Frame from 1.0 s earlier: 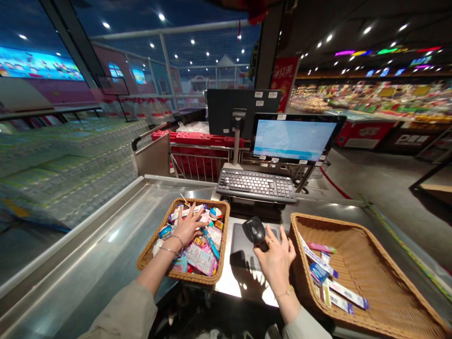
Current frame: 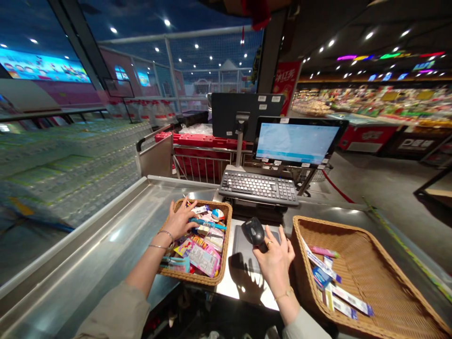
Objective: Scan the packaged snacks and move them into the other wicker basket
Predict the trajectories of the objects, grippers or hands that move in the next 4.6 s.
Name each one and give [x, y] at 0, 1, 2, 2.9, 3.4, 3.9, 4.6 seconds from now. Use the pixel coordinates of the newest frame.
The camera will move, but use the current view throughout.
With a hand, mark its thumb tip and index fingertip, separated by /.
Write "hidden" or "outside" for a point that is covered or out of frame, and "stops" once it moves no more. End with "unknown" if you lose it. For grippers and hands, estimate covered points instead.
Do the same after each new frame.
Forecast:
black barcode scanner: [254, 233] [257, 235] [257, 239] [263, 238] [282, 243] [309, 252] [351, 272]
long bright blue candy stick: [209, 225] [235, 215] [243, 217] [249, 215] [267, 214] [290, 219] [316, 232]
left hand: [197, 223]/[198, 220] [224, 219]/[224, 215] [232, 221]/[231, 217] [237, 219]/[237, 215] [253, 218]/[253, 213] [275, 221]/[275, 216] [301, 230]/[302, 225]
right hand: [259, 246]/[257, 239] [262, 249]/[260, 241] [264, 253]/[260, 244] [270, 253]/[266, 240] [291, 259]/[288, 242] [314, 269]/[314, 255] [354, 289]/[357, 279]

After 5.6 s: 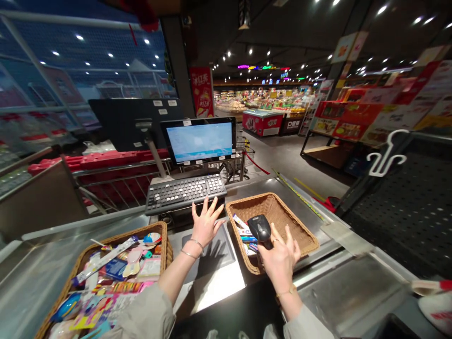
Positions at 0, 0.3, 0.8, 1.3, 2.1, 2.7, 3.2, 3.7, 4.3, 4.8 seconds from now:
black barcode scanner: [260, 230] [242, 229] [218, 232] [195, 240] [188, 242] [189, 242] [190, 244] [184, 246] [180, 244] [175, 245]
pale pink rectangular snack pack: hidden hidden hidden [154, 270] [154, 270] [154, 270] [152, 270] [141, 252] [157, 237] [163, 231]
left hand: [223, 220]/[225, 206] [205, 225]/[206, 211] [180, 242]/[178, 226] [151, 271]/[148, 248] [145, 291]/[156, 256] [147, 288]/[153, 261] [148, 289]/[151, 262] [137, 268]/[135, 244] [160, 250]/[151, 230] [166, 242]/[158, 227]
right hand: [262, 240]/[264, 234] [244, 238]/[247, 232] [221, 243]/[222, 235] [200, 252]/[200, 245] [193, 254]/[192, 247] [194, 254]/[193, 246] [196, 256]/[195, 248] [190, 257]/[188, 250] [187, 256]/[184, 248] [183, 256]/[181, 248]

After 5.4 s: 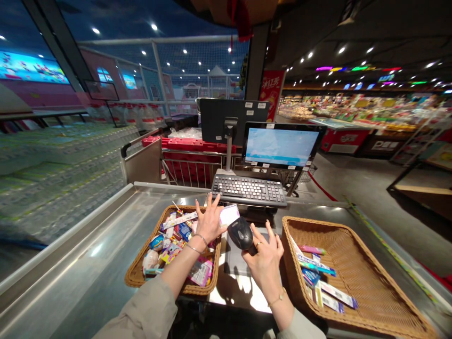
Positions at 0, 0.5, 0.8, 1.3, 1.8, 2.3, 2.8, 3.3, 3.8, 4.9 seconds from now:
black barcode scanner: [241, 234] [241, 238] [245, 237] [268, 237] [296, 245] [333, 259] [365, 275] [386, 287] [330, 251] [255, 231]
pale pink rectangular snack pack: [229, 216] [229, 216] [231, 217] [246, 217] [268, 220] [293, 228] [317, 240] [307, 250] stops
left hand: [227, 223]/[225, 208] [228, 222]/[225, 210] [230, 223]/[227, 210] [244, 227]/[241, 210] [266, 229]/[262, 211] [288, 237]/[288, 217] [305, 247]/[314, 228] [315, 240]/[326, 226] [275, 228]/[278, 214] [202, 236]/[193, 223]
right hand: [248, 248]/[244, 239] [248, 252]/[244, 245] [253, 251]/[249, 240] [274, 252]/[272, 239] [299, 259]/[300, 248] [332, 270]/[337, 265] [364, 290]/[369, 286] [387, 303]/[390, 300] [332, 263]/[334, 260] [258, 244]/[259, 239]

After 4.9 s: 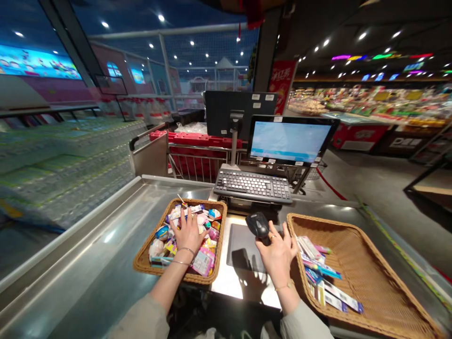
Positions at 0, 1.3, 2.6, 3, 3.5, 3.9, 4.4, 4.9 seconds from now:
black barcode scanner: [258, 226] [254, 226] [248, 228] [248, 229] [248, 230] [248, 231] [250, 230] [264, 230]
pink and yellow bow-shaped candy pack: [201, 223] [198, 222] [232, 211] [233, 212] [233, 212] [235, 210] [237, 210] [246, 208]
left hand: [205, 228]/[197, 215] [196, 227]/[194, 223] [228, 219]/[226, 208] [228, 219]/[226, 208] [227, 219]/[226, 209] [229, 218]/[229, 207] [233, 217]/[231, 206] [242, 216]/[239, 205]
right hand: [261, 239]/[261, 234] [258, 238]/[258, 235] [256, 242]/[252, 236] [255, 244]/[252, 236] [254, 245]/[251, 238] [256, 246]/[250, 238] [259, 246]/[253, 239] [270, 245]/[267, 238]

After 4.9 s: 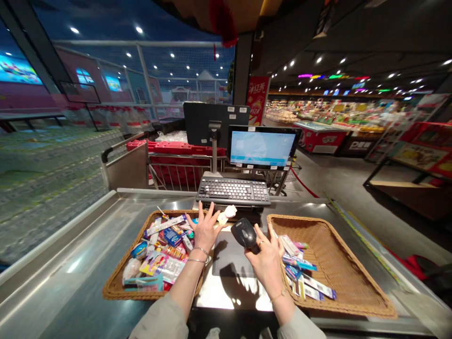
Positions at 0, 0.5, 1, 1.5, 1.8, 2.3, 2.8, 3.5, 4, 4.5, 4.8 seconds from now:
black barcode scanner: [244, 234] [263, 236] [288, 242] [317, 252] [327, 257] [311, 248] [278, 238] [240, 234] [236, 236] [233, 236] [231, 237]
pink and yellow bow-shaped candy pack: [227, 215] [243, 216] [260, 221] [280, 232] [289, 243] hidden hidden [294, 268] stops
left hand: [223, 223]/[220, 212] [239, 224]/[237, 212] [259, 229]/[257, 216] [281, 238]/[281, 225] [293, 244]/[296, 227] [275, 240]/[276, 223] [247, 239]/[247, 222] [199, 245]/[199, 228] [164, 241]/[167, 225] [159, 241]/[169, 230] [160, 241]/[172, 228]
right hand: [250, 248]/[247, 241] [268, 250]/[266, 240] [288, 253]/[290, 243] [316, 265]/[319, 257] [325, 268]/[329, 261] [309, 260]/[312, 253] [278, 251]/[280, 242] [243, 247]/[242, 242] [238, 249]/[238, 243] [234, 249]/[235, 242] [232, 249]/[232, 242]

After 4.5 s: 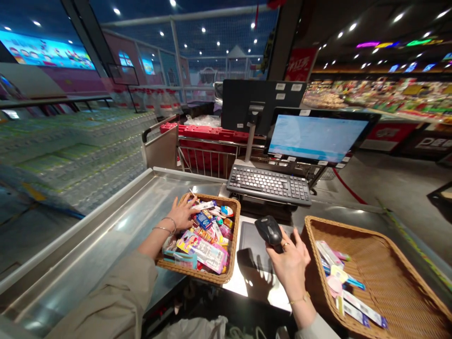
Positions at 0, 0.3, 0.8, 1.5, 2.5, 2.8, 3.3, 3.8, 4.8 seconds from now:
black barcode scanner: [269, 232] [267, 232] [266, 234] [270, 235] [275, 238] [274, 238] [276, 239] [275, 239] [283, 240]
dark blue snack box with red end: [203, 220] [203, 220] [205, 220] [211, 216] [243, 214] [250, 215] [254, 215] [256, 214] [259, 214]
left hand: [191, 221]/[200, 212] [192, 221]/[202, 211] [197, 217]/[201, 214] [203, 214]/[208, 212] [232, 215]/[235, 211] [238, 216]/[242, 213] [242, 217]/[245, 213] [243, 216]/[246, 213] [247, 215]/[250, 212]
right hand: [271, 246]/[271, 239] [268, 245]/[268, 238] [268, 248]/[267, 241] [272, 250]/[272, 244] [278, 253]/[277, 245] [279, 256]/[276, 248] [281, 257]/[277, 248] [280, 257]/[277, 244] [288, 256]/[285, 244]

